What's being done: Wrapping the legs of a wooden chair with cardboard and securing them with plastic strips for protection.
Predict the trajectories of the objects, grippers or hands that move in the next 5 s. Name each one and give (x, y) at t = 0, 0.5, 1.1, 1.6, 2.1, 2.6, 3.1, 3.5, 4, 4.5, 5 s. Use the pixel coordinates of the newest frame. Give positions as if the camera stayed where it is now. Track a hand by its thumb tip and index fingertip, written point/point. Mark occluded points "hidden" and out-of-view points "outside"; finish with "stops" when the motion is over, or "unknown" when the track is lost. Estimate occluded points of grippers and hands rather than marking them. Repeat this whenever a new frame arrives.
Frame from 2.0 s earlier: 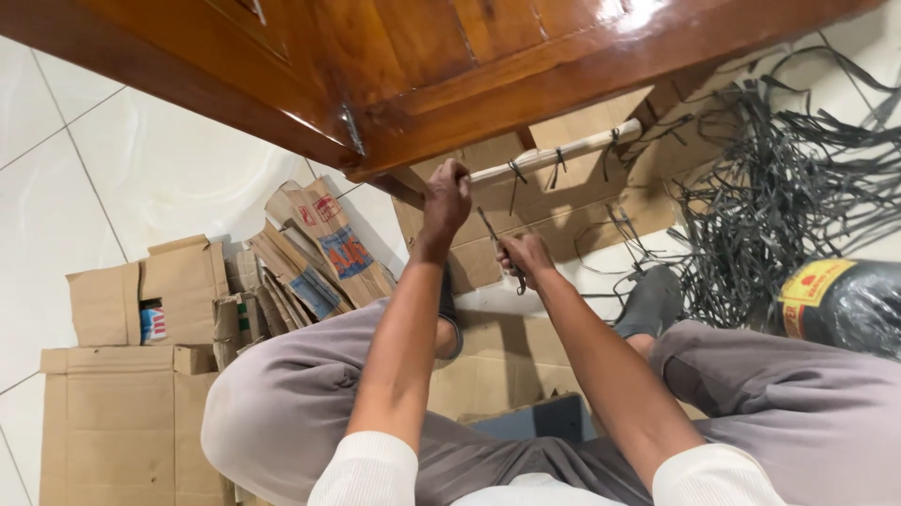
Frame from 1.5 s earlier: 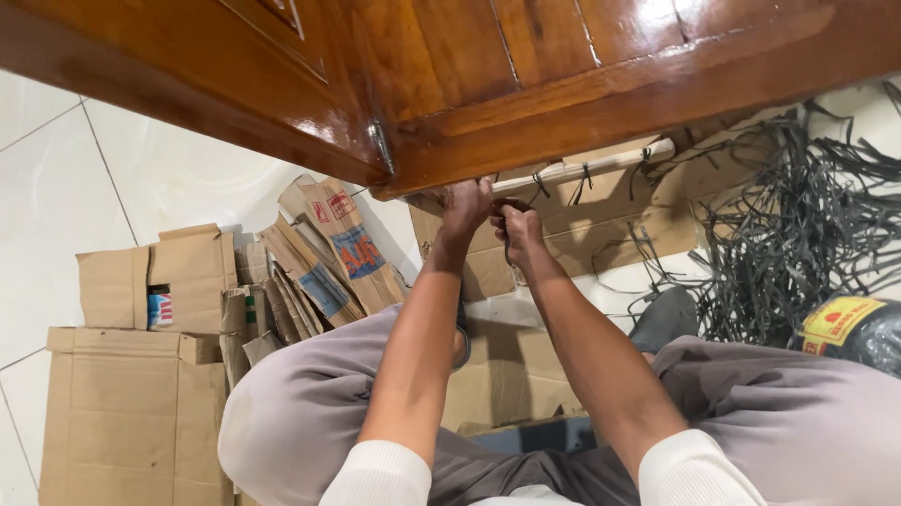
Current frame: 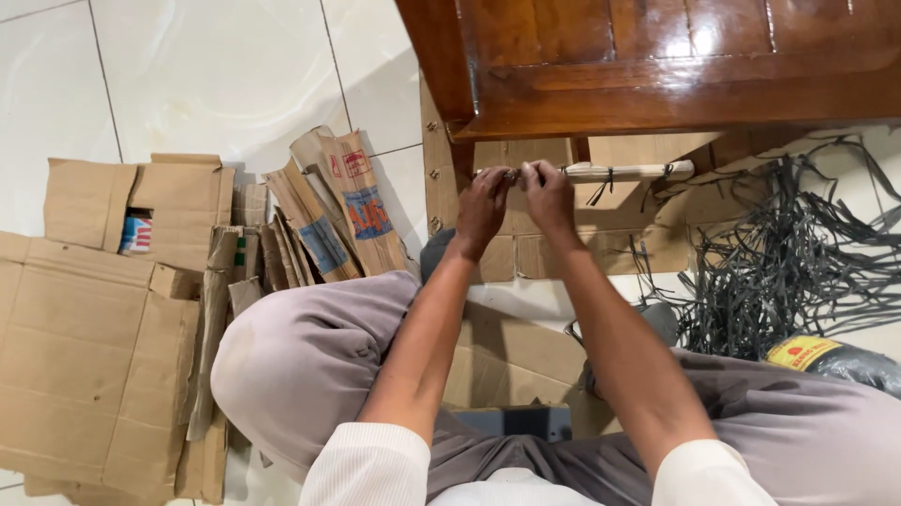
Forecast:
short black plastic strip: (515, 173) (515, 165) (513, 175) (516, 181) (514, 181) (523, 189) (527, 181) (526, 181) (533, 177) (518, 178) (530, 181)
left hand: (509, 177)/(511, 172) (512, 176)/(518, 165) (515, 169)/(513, 172) (516, 166)/(511, 170) (521, 162)/(519, 160) (525, 175)/(522, 172) (526, 183)/(527, 174) (513, 186)/(522, 174) (520, 181)/(521, 174) (516, 176)/(516, 167) (529, 176)/(519, 175)
right hand: (526, 163)/(525, 172) (538, 146)/(519, 151) (514, 201)/(506, 186) (507, 199)/(500, 204) (512, 210)/(518, 210) (522, 200)/(528, 201) (527, 196)/(531, 190) (537, 182)/(540, 186) (533, 176)/(543, 181) (524, 190)/(518, 188) (541, 182)/(532, 180)

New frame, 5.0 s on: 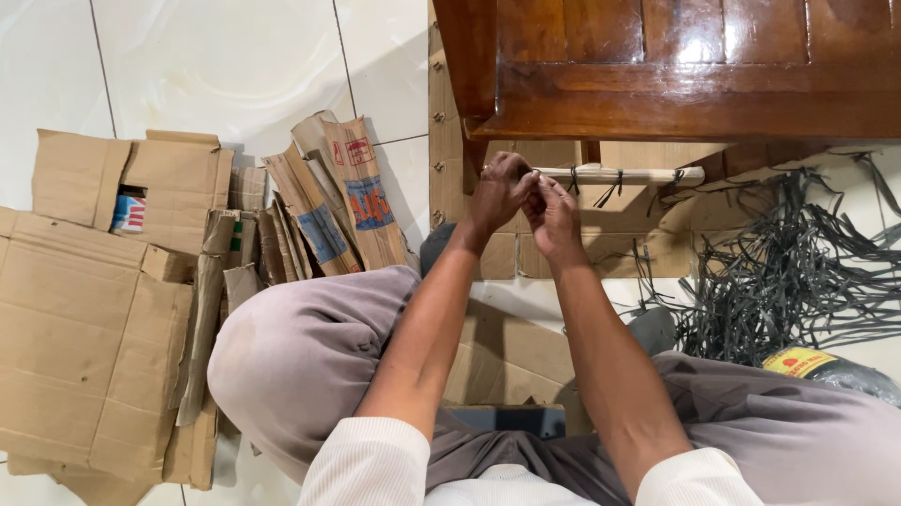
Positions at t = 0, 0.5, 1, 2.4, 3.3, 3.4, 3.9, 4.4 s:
short black plastic strip: (535, 177) (520, 181) (516, 180) (527, 168) stops
left hand: (535, 173)/(524, 171) (515, 153)/(513, 154) (510, 148)/(508, 145) (518, 170)/(519, 164) stops
right hand: (545, 179)/(536, 176) (527, 195)/(525, 197) (519, 201)/(517, 204) (531, 167)/(536, 172) (524, 176)/(523, 172) stops

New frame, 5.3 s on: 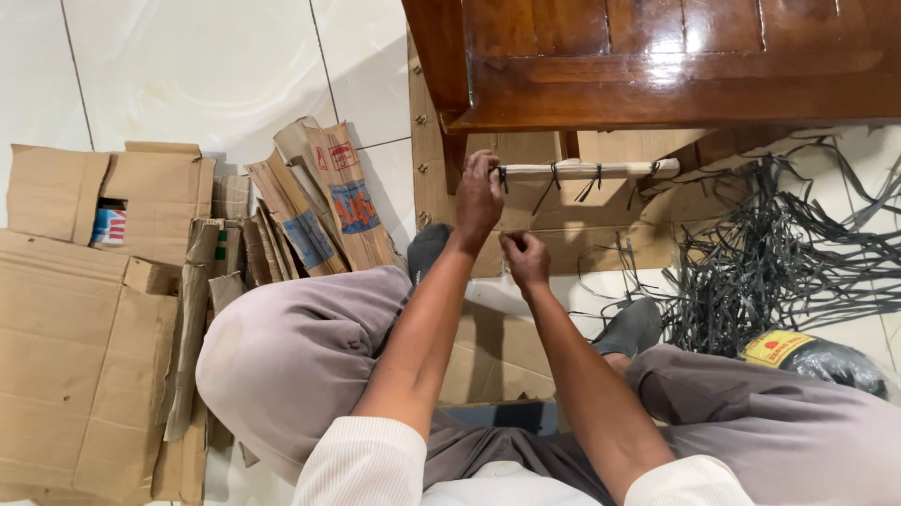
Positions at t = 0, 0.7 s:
left hand: (495, 172)/(495, 160) (521, 205)/(524, 167)
right hand: (502, 236)/(502, 239) (580, 261)/(600, 243)

